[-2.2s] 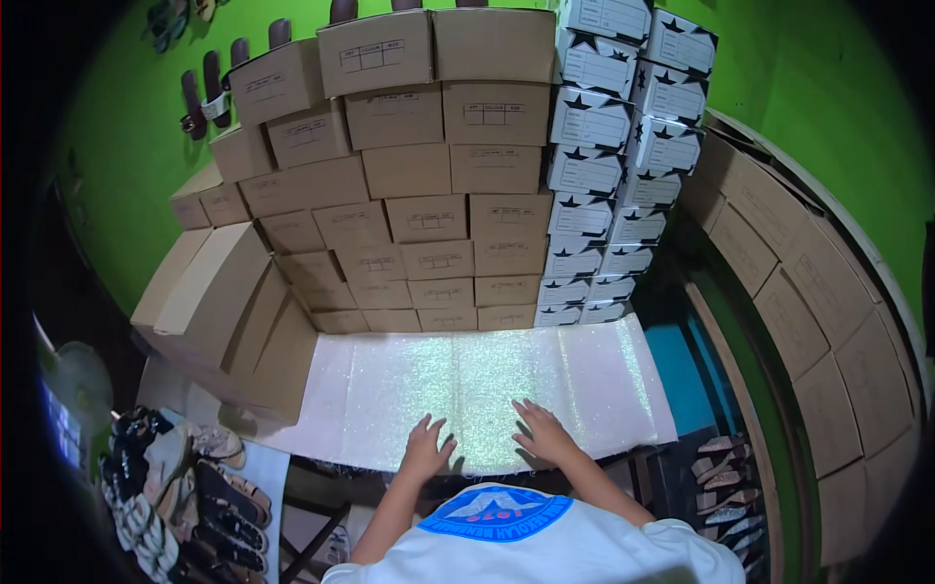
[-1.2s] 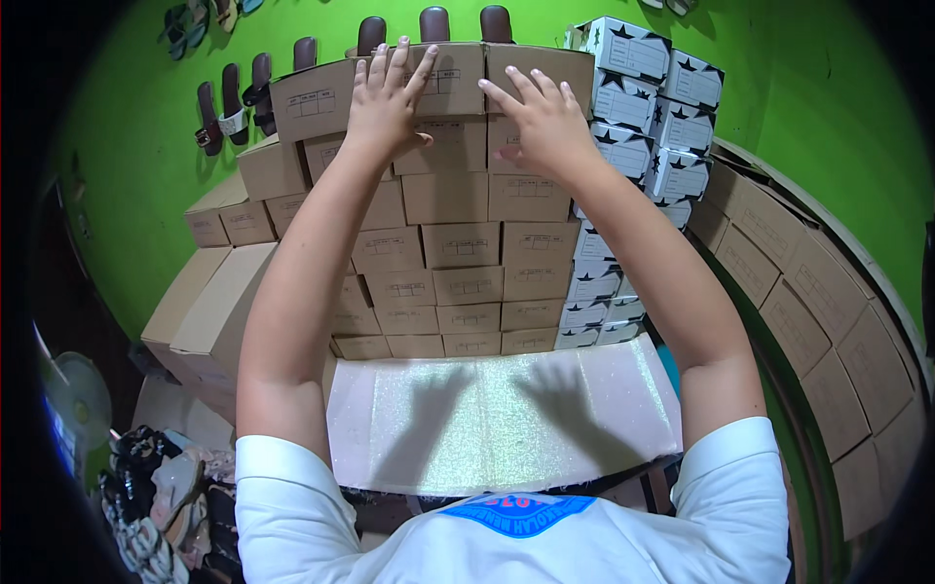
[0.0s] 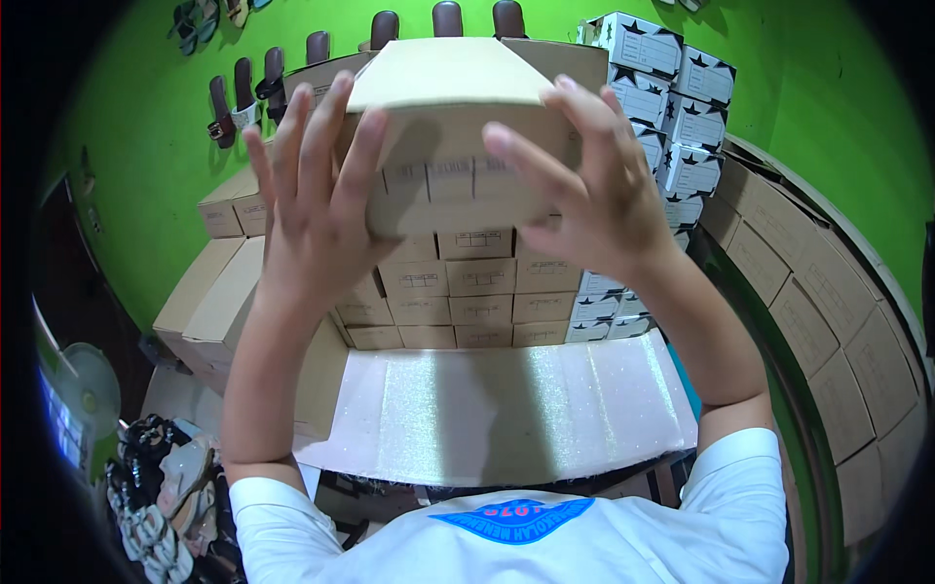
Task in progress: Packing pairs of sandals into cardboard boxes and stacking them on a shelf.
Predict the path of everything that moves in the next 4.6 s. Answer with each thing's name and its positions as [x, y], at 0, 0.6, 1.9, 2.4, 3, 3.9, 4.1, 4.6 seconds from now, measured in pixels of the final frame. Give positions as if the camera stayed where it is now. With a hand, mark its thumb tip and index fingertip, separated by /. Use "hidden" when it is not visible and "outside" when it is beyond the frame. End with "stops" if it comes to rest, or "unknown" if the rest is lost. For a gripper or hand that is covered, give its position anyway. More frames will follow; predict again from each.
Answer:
brown cardboard shoe box: [450, 134] [502, 332] [505, 424] [502, 412] [501, 412] stops
left hand: [402, 209]/[387, 104] [469, 383]/[481, 343] [439, 413]/[431, 409] [461, 412]/[444, 381] [449, 412]/[444, 384] [437, 424]/[424, 409] [440, 433]/[425, 407] [439, 441]/[427, 405]
right hand: [534, 213]/[488, 141] [593, 367]/[601, 352] [600, 399]/[581, 394] [542, 408]/[548, 376] [554, 403]/[551, 377] [568, 410]/[577, 391] [567, 417]/[575, 395] [566, 418]/[573, 394]

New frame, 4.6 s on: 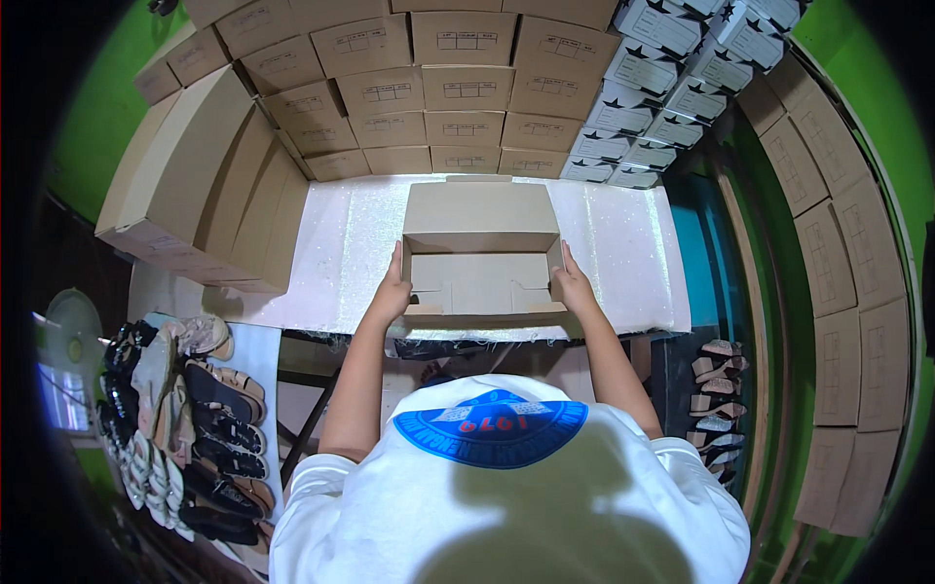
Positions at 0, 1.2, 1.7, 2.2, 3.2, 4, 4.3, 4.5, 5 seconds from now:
left hand: [408, 283]/[397, 240] [433, 313]/[433, 304] [442, 314]/[430, 312] [430, 265]/[416, 230] [405, 254]/[401, 234] [401, 253]/[398, 232] [403, 252]/[400, 231] [406, 250]/[393, 232] [443, 310]/[441, 297]
right hand: [555, 267]/[566, 240] [530, 316]/[534, 312] [522, 317]/[537, 314] [532, 271]/[538, 241] [536, 271]/[539, 250] [552, 263]/[550, 245] [546, 264]/[548, 245] [547, 261]/[552, 242] [536, 312]/[534, 307]

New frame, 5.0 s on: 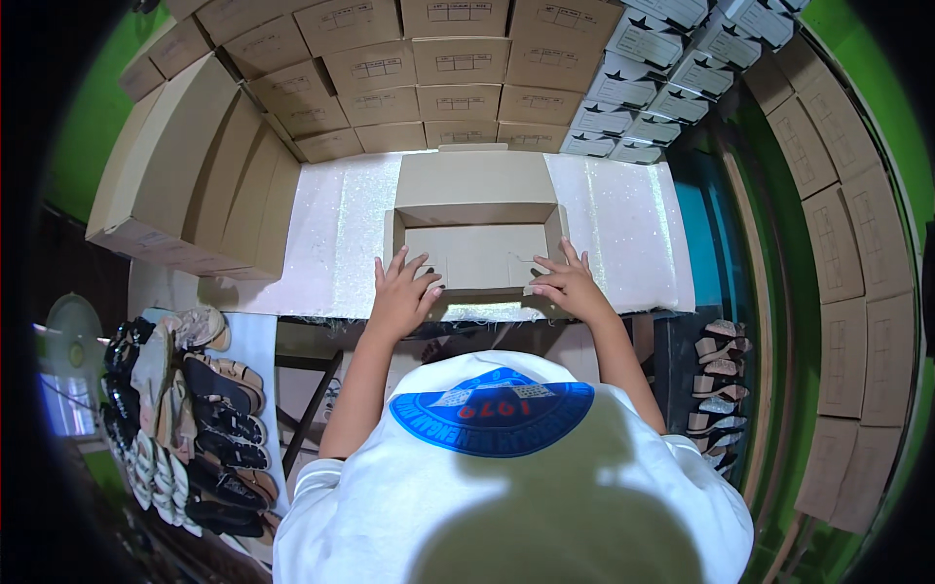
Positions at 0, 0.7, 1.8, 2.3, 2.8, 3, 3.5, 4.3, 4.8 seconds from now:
black sandals with silver pattern: [224, 520] [224, 520] [224, 520] [224, 520] [224, 520] [224, 520] [224, 520] [223, 523] [323, 530]
left hand: [439, 292]/[437, 279] [444, 292]/[432, 286] [435, 411]/[425, 378] [437, 466]/[427, 438] [425, 539]/[418, 516] [395, 542]/[384, 521] [251, 531]/[230, 518] [197, 518]/[181, 506] [272, 522]/[255, 500]
right hand: [536, 293]/[534, 287] [516, 290]/[536, 282] [479, 415]/[479, 388] [472, 472]/[471, 455] [473, 536]/[475, 521] [445, 538]/[444, 523] [306, 533]/[296, 516] [275, 530]/[260, 512] [402, 540]/[401, 521]

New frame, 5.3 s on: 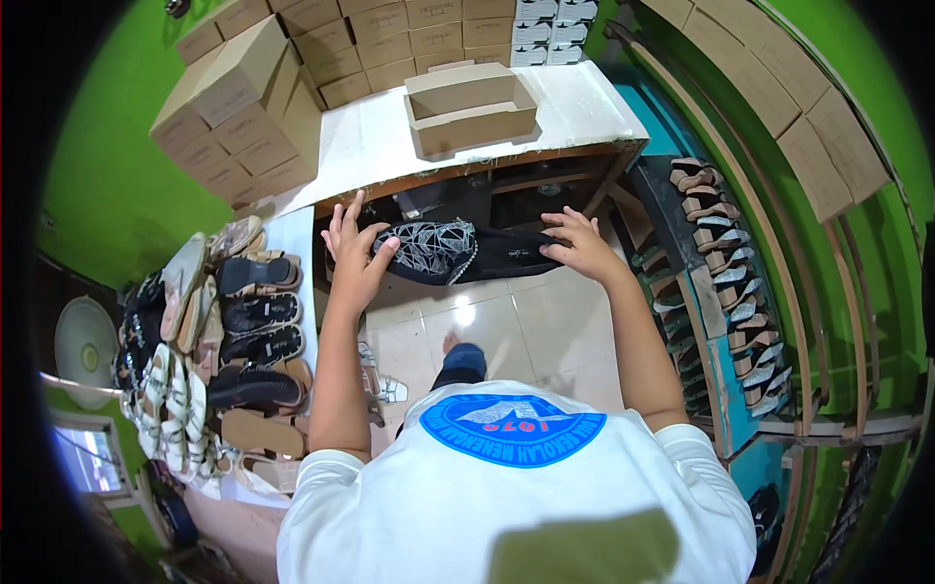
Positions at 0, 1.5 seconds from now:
black sandals with silver pattern: [467, 253] [470, 129]
left hand: [397, 243]/[388, 229] [446, 127]/[444, 119]
right hand: [545, 253]/[542, 240] [489, 119]/[495, 119]

